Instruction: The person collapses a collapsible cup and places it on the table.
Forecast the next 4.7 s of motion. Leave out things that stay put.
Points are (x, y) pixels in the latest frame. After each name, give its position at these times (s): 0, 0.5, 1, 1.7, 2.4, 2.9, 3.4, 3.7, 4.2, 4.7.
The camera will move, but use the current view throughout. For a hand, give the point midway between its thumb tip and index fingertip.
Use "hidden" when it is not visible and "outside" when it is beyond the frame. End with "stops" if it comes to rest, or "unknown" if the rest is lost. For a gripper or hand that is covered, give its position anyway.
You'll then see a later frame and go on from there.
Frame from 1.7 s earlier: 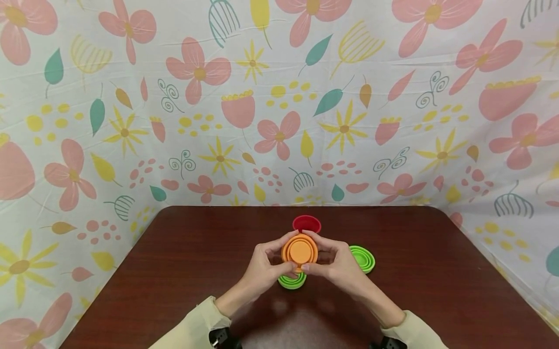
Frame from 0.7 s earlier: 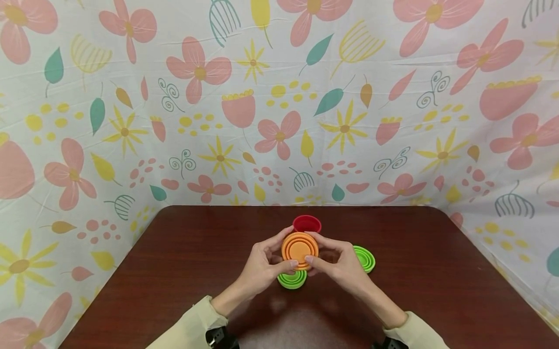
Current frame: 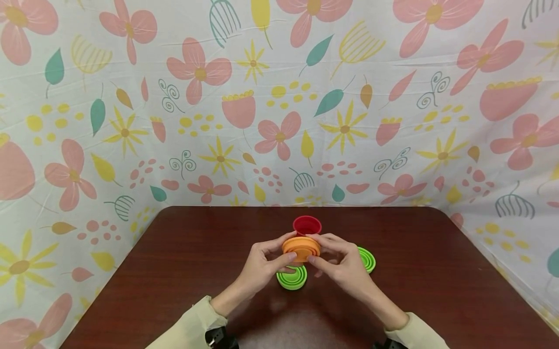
orange collapsible cup: (301, 249) (300, 248) (301, 251) (300, 252) (301, 253) (298, 253) (284, 247) (271, 240) (252, 235) (241, 239)
left hand: (307, 244) (307, 243) (307, 245) (308, 249) (310, 252) (308, 252) (290, 246) (272, 241) (251, 237) (242, 241)
right hand: (316, 249) (315, 250) (315, 252) (314, 250) (314, 251) (309, 252) (294, 246) (281, 239) (262, 234) (252, 237)

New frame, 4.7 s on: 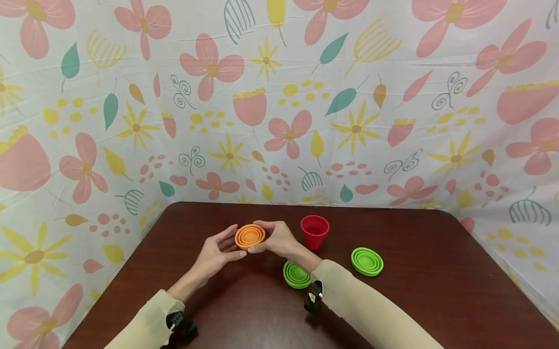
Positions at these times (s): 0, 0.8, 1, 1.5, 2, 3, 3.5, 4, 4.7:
orange collapsible cup: (250, 237) (247, 243) (248, 245) (249, 248) stops
left hand: (250, 239) (248, 243) (247, 245) (247, 245) (247, 245) (277, 249) (303, 261) (309, 266) (308, 252)
right hand: (260, 235) (257, 243) (257, 245) (260, 248) (261, 249) (277, 244) (306, 259) (315, 266) (331, 254)

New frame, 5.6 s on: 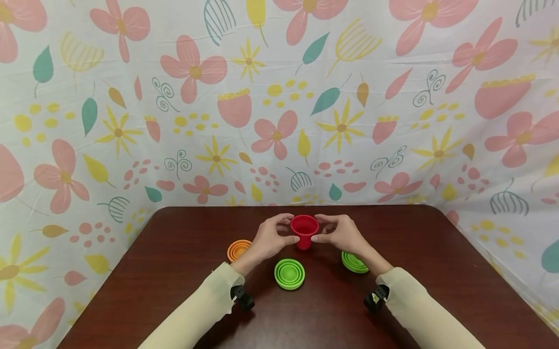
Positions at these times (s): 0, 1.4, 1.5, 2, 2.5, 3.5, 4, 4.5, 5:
red collapsible cup: (304, 232) (304, 233) (303, 234) (303, 240) (301, 250) (300, 264) (302, 265) stops
left hand: (305, 227) (306, 228) (305, 228) (304, 234) (301, 243) (299, 248) (302, 249) (302, 251) (303, 254)
right hand: (323, 228) (320, 229) (320, 230) (320, 236) (319, 246) (320, 254) (321, 253) (322, 255) (324, 258)

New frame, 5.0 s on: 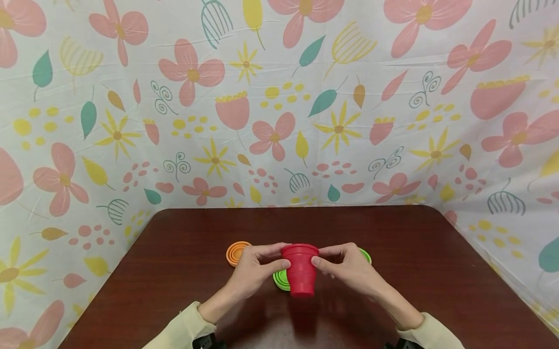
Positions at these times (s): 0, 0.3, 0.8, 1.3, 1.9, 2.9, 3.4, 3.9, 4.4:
red collapsible cup: (300, 269) (300, 269) (302, 267) (303, 267) (303, 269) (298, 259) (299, 259) (306, 255) (303, 256)
right hand: (322, 259) (321, 264) (320, 253) (320, 250) stops

